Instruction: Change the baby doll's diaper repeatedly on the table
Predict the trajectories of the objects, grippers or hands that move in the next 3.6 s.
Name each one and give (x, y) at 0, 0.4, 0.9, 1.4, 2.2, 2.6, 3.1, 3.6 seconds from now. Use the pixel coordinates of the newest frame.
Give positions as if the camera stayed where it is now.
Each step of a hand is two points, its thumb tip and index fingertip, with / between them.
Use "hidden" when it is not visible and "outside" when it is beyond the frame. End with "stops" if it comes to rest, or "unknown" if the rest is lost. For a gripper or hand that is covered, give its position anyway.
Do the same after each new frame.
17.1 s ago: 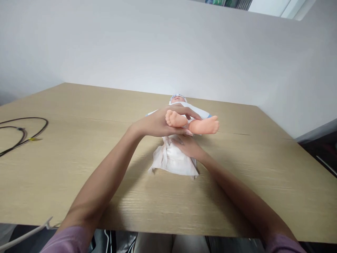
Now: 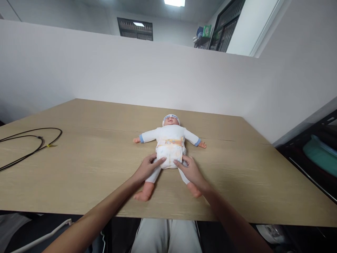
left hand: (166, 158)/(167, 159) (167, 158)/(168, 156) (168, 168)/(167, 159) (164, 170)/(166, 158) (164, 162)/(168, 154) (161, 157)/(162, 156) (147, 138)/(144, 137) (148, 138)/(143, 134)
right hand: (175, 161)/(174, 159) (175, 160)/(175, 157) (174, 164)/(176, 159) (173, 167)/(174, 164) (175, 163)/(174, 156) (179, 158)/(178, 159) (201, 142)/(201, 141) (195, 141)/(196, 140)

